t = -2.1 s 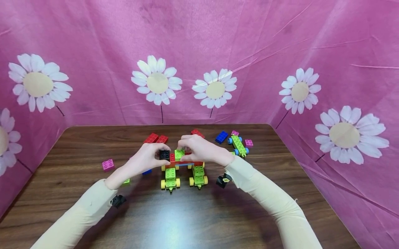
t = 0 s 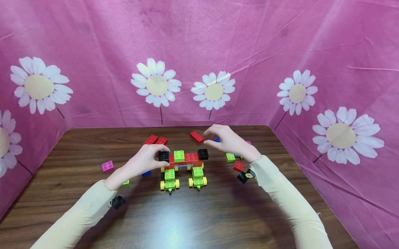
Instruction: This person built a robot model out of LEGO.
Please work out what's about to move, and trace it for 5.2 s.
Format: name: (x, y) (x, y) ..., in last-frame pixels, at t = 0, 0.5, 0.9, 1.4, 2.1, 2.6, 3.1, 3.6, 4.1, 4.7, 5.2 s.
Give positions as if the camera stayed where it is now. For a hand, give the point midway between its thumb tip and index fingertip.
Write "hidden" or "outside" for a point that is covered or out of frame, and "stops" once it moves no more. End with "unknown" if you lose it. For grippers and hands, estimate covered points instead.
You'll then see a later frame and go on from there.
lime green square brick: (231, 157) (231, 157) (226, 157) (224, 158) (216, 143) (202, 140) (194, 148) (189, 154) stops
left hand: (171, 160) (172, 160) (173, 160) (175, 158) (178, 157) stops
right hand: (208, 141) (231, 152) (230, 158) (228, 160) (219, 145) (204, 142) (195, 151) (191, 156) stops

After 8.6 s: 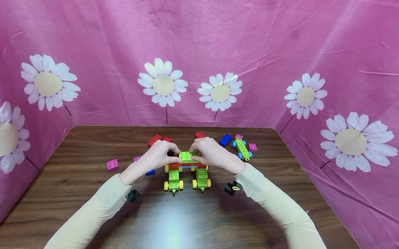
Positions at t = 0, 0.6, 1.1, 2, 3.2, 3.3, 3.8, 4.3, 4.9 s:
blue rectangular brick: (150, 172) (150, 172) (150, 172) (150, 172) (149, 166) (150, 166) (151, 165) (154, 164) (150, 151)
left hand: (184, 159) (184, 159) (183, 159) (183, 158) (153, 161) (152, 161) (154, 164) (153, 164) (148, 151)

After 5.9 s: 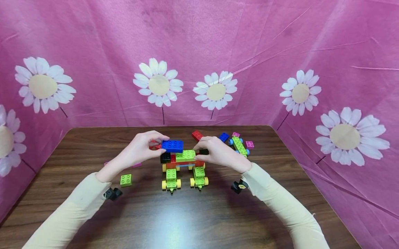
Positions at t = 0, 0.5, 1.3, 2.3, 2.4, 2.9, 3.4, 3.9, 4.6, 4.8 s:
blue rectangular brick: (172, 146) (179, 150) (185, 151) stops
left hand: (169, 146) (177, 150) (182, 152) stops

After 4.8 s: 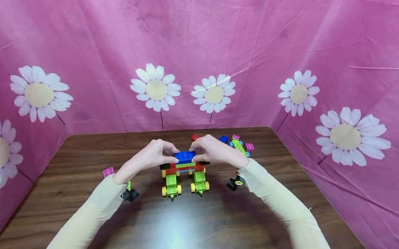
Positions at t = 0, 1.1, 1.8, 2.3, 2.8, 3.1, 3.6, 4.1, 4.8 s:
blue rectangular brick: (224, 140) (224, 140) (224, 140) (224, 140) (224, 140) (221, 142) (217, 147) (216, 147) (213, 142)
right hand: (193, 159) (193, 159) (201, 149) (218, 131) (225, 136) (227, 139) (225, 146) (223, 148) (220, 142)

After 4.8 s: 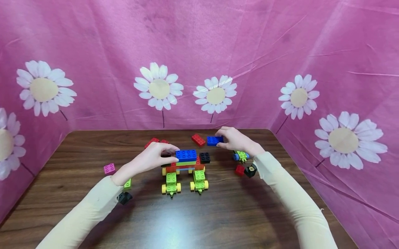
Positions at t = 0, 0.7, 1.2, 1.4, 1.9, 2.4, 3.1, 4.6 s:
blue rectangular brick: (215, 140) (203, 140) (192, 148) (189, 150) stops
right hand: (220, 142) (208, 142) (197, 150) (194, 152) (191, 154) (191, 154) (197, 153) (197, 154)

